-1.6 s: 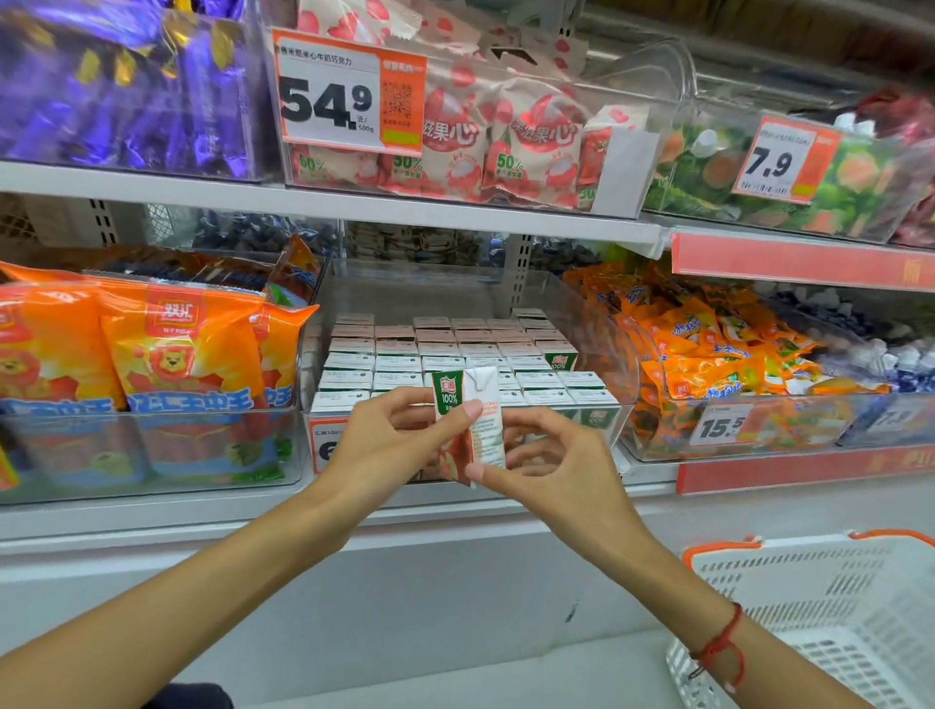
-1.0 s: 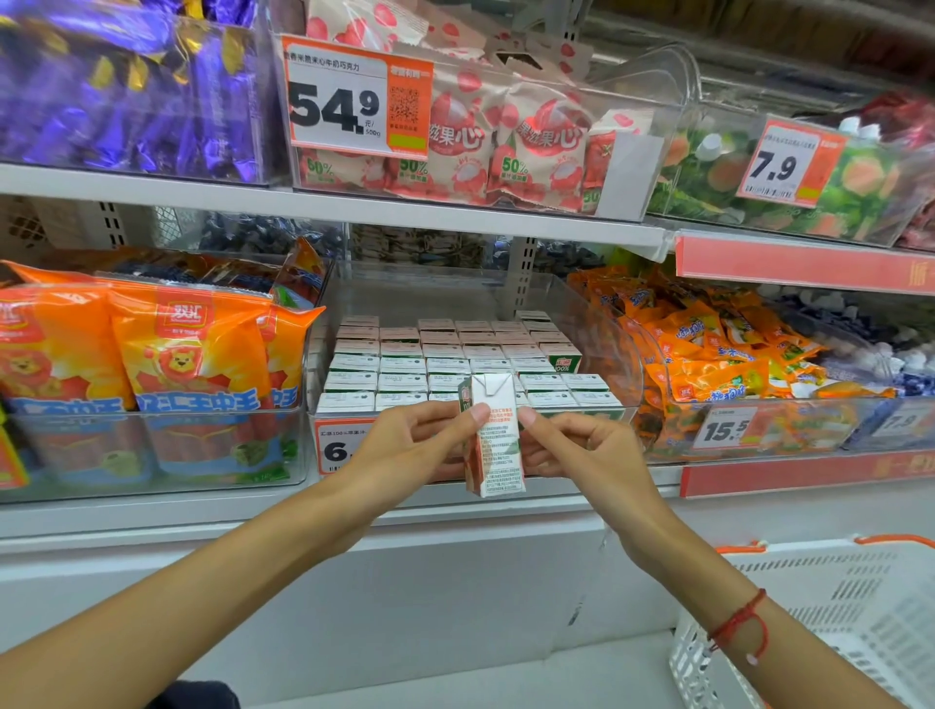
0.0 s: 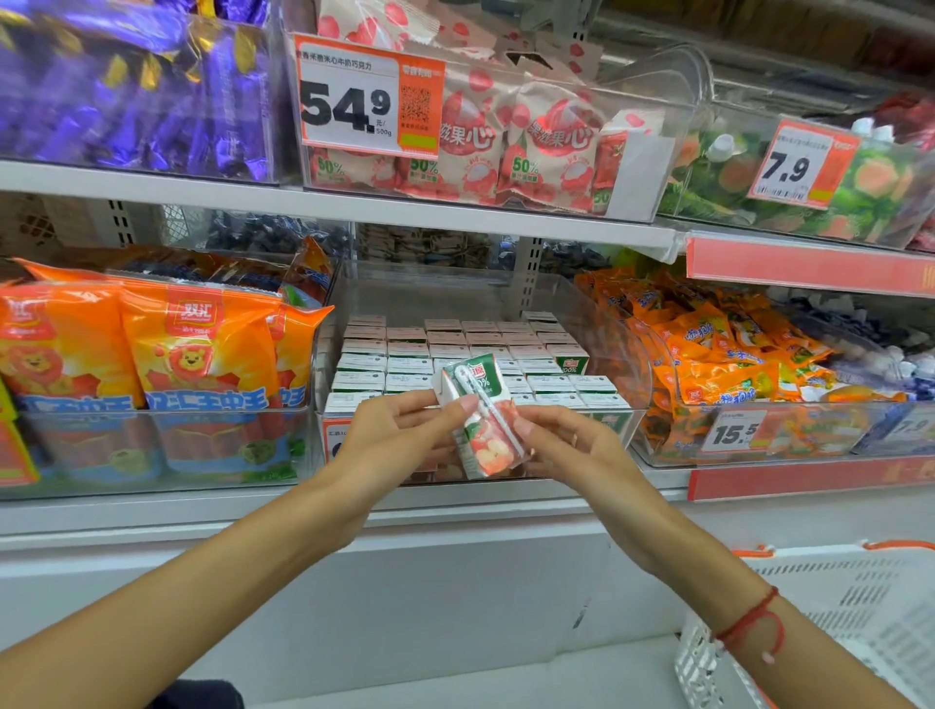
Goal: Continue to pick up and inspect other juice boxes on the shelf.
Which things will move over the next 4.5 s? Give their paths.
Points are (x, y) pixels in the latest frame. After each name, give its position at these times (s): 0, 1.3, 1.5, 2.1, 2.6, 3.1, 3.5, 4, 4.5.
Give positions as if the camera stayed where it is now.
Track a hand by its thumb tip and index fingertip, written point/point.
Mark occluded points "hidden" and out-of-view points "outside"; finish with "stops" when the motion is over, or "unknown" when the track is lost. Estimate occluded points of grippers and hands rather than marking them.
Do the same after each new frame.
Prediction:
apple juice box: (484, 417) (506, 416) (496, 418) (526, 448) (502, 396) (517, 398) (486, 373) (579, 325) (587, 366)
left hand: (473, 390)/(471, 383) (521, 456)/(512, 375) (504, 401)/(477, 351) (504, 418)/(509, 482) (497, 377)/(482, 381) (493, 402)/(467, 364) (477, 377)/(455, 336) (581, 328)/(576, 287) (590, 370)/(582, 349)
right hand: (511, 426)/(503, 416) (546, 403)/(522, 397) (517, 427)/(502, 379) (550, 403)/(515, 443) (550, 398)/(499, 412) (547, 407)/(563, 360) (548, 408)/(554, 377) (570, 433)/(569, 394) (577, 432)/(572, 391)

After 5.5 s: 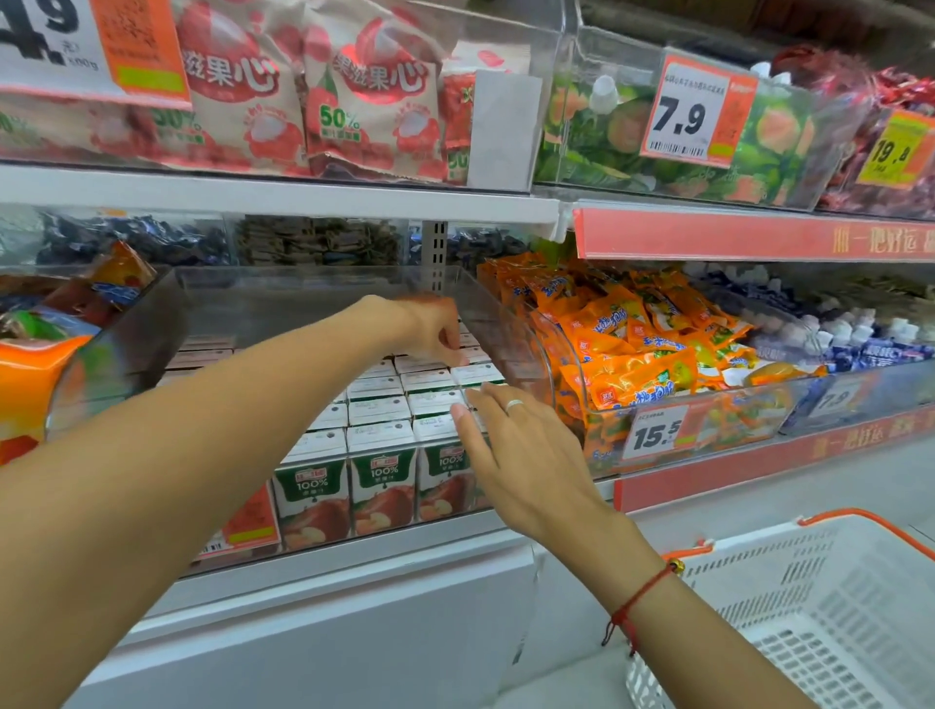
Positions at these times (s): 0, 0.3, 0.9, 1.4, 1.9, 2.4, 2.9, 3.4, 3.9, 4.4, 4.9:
apple juice box: (467, 355) (469, 342) (356, 433) (335, 525) (289, 490) (284, 525) (298, 506) (300, 489) (288, 495) (281, 507) (306, 511)
left hand: (468, 359)/(450, 356) (472, 335)/(443, 326) (318, 354)/(356, 380) (322, 513)/(339, 493) (279, 462)/(271, 434) (316, 479)/(287, 463) (292, 456)/(324, 443) (289, 439)/(300, 430) (287, 449)/(305, 440) (303, 458)/(301, 449) (342, 543)/(330, 433)
right hand: (460, 407)/(465, 394) (461, 412)/(465, 390) (445, 383)/(415, 399) (363, 459)/(357, 481) (321, 521)/(318, 482) (283, 568)/(342, 506) (327, 495)/(340, 501) (286, 546)/(327, 482) (334, 509)/(319, 493) (276, 563)/(317, 500) (346, 487)/(351, 459)

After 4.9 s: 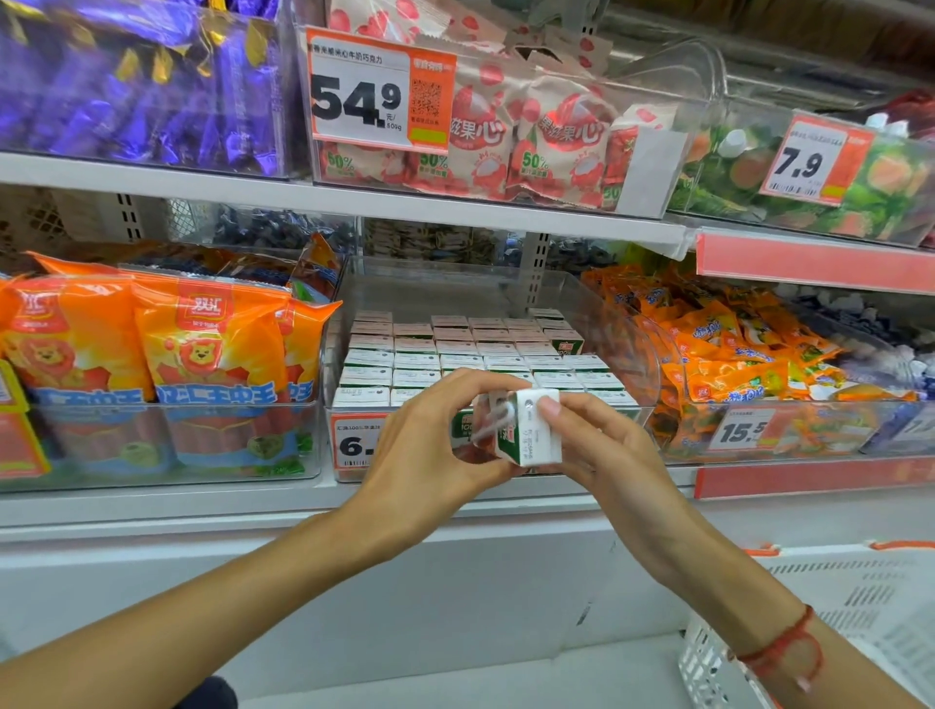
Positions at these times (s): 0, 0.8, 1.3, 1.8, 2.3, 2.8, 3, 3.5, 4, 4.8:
apple juice box: (519, 427) (488, 407) (515, 440) (504, 370) (491, 368) (565, 311) (570, 315) (576, 345) stops
left hand: (525, 458)/(526, 382) (481, 371)/(470, 360) (497, 399)/(488, 463) (501, 377)/(487, 331) (468, 361)/(459, 354) (562, 308)/(540, 285) (575, 309)/(563, 284) (584, 351)/(573, 328) (564, 332)/(568, 332) (568, 327)/(552, 320)
right hand: (548, 414)/(526, 405) (512, 449)/(503, 377) (532, 400)/(509, 430) (535, 416)/(513, 395) (536, 402)/(543, 353) (552, 400)/(562, 376) (557, 402)/(562, 376) (558, 404)/(560, 378) (578, 394)/(574, 383) (587, 391)/(571, 380)

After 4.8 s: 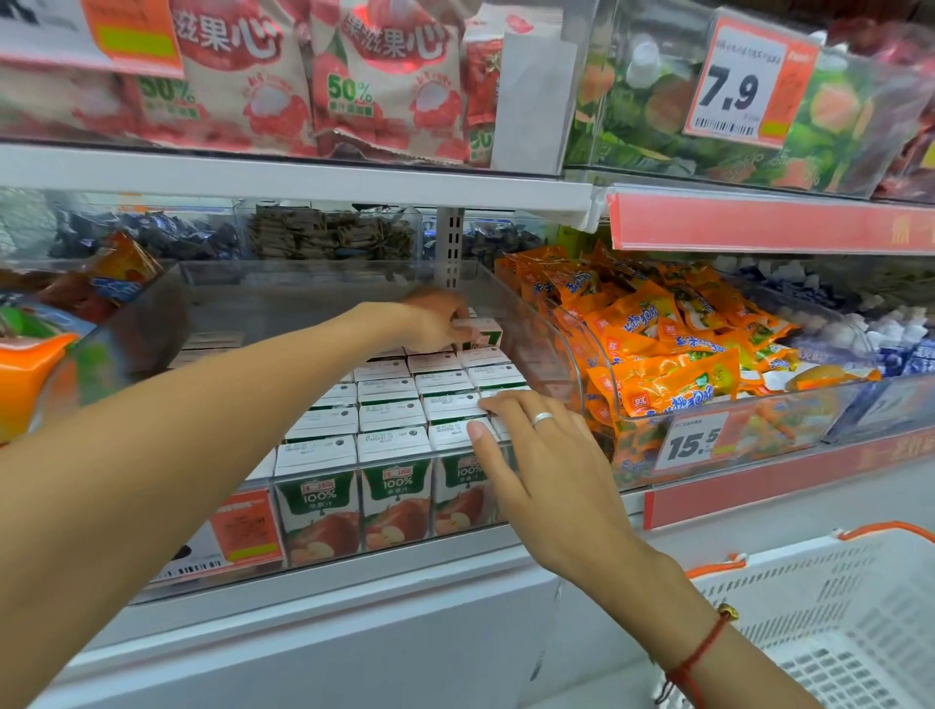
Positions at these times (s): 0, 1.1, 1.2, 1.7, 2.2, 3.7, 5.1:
apple juice box: (478, 335) (333, 561) (342, 540) (302, 489) (291, 511) (319, 511) (267, 477)
left hand: (478, 329)/(462, 320) (285, 448)/(311, 455) (316, 486)/(318, 471) (273, 460)/(296, 435) (294, 464)/(322, 447) (302, 462)/(297, 455) (259, 426)/(285, 403)
right hand: (479, 424)/(473, 402) (330, 488)/(290, 537) (347, 476)/(322, 514) (313, 567)/(327, 478) (300, 574)/(323, 499) (292, 589)/(345, 489) (292, 567)/(277, 450)

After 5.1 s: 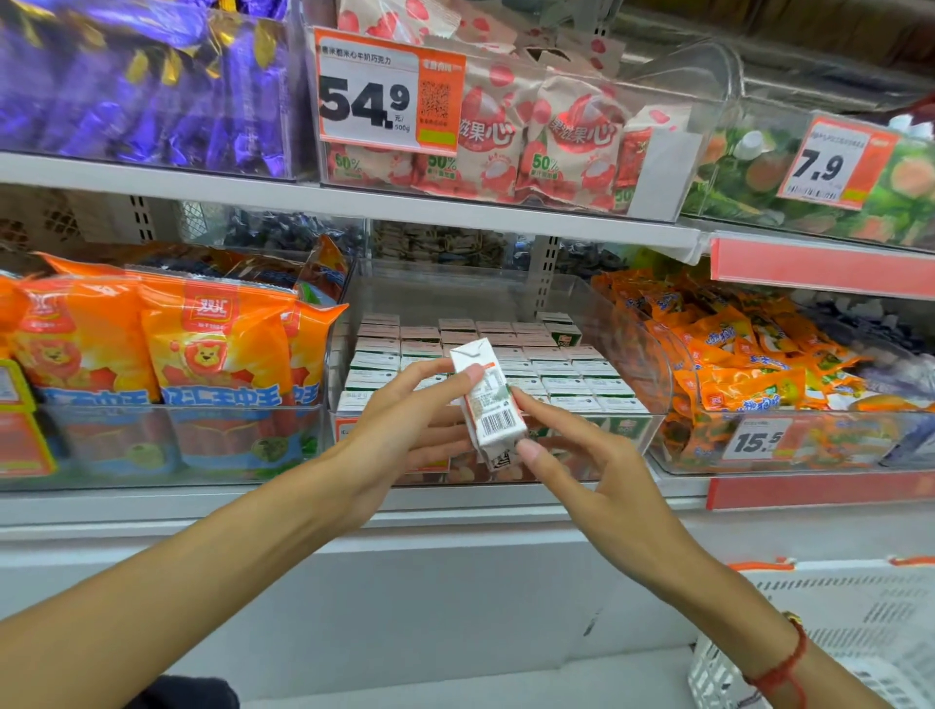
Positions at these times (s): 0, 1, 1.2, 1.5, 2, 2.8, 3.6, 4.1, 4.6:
apple juice box: (488, 402) (527, 391) (543, 393) (539, 344) (579, 304) (581, 327) (573, 335) stops
peach juice box with orange 08 print: (564, 335) (564, 335) (564, 335) (564, 335) hidden hidden (561, 319) (565, 299) (542, 385)
left hand: (484, 371)/(480, 363) (520, 399)/(497, 349) (510, 410)/(499, 364) (505, 349)/(489, 315) (567, 320)/(558, 281) (569, 341)/(572, 337) (557, 334)/(550, 330) (563, 279)/(547, 274) (510, 325)/(527, 354)
right hand: (519, 447)/(508, 383) (561, 410)/(526, 406) (563, 405)/(556, 379) (556, 379)/(556, 359) (570, 396)/(558, 377) (599, 391)/(584, 395) (603, 389)/(587, 395) (603, 390)/(586, 395) (592, 358)/(563, 373)

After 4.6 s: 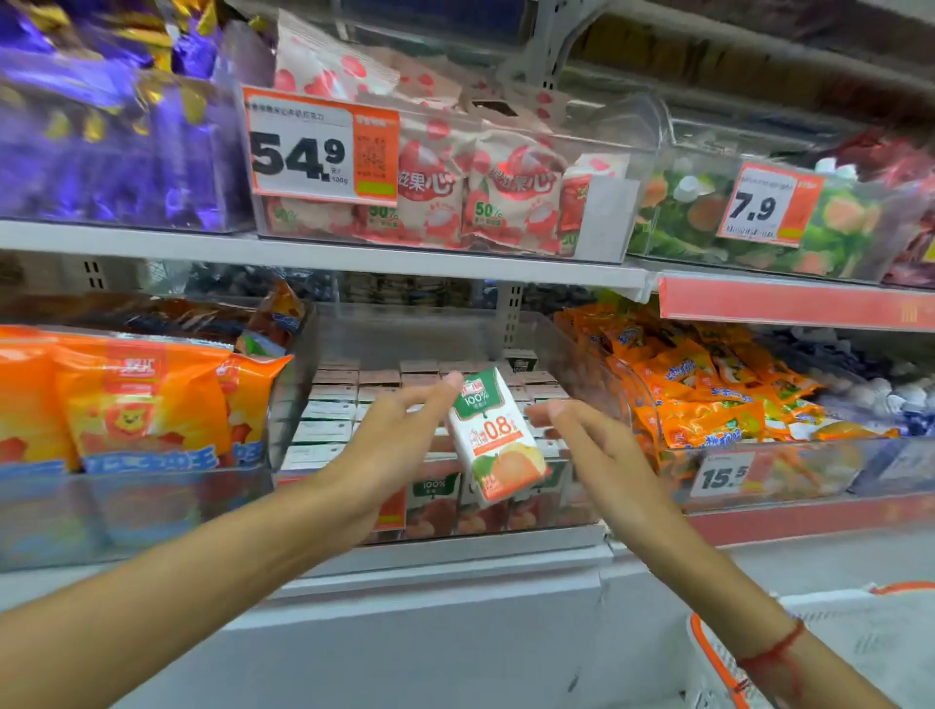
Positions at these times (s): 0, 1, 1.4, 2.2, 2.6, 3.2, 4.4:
peach juice box with orange 08 print: (494, 434) (428, 466) (441, 474) (457, 470) (446, 468) (433, 460) (434, 462)
left hand: (458, 373)/(480, 401) (406, 432)/(429, 448) (423, 436)/(437, 439) (438, 437)/(453, 440) (427, 443)/(440, 440) (446, 430)/(453, 456) (462, 466)/(438, 408)
right hand: (545, 403)/(518, 419) (465, 487)/(436, 482) (431, 515)/(461, 465) (454, 499)/(460, 468) (442, 516)/(464, 449) (419, 531)/(434, 441) (425, 544)/(466, 414)

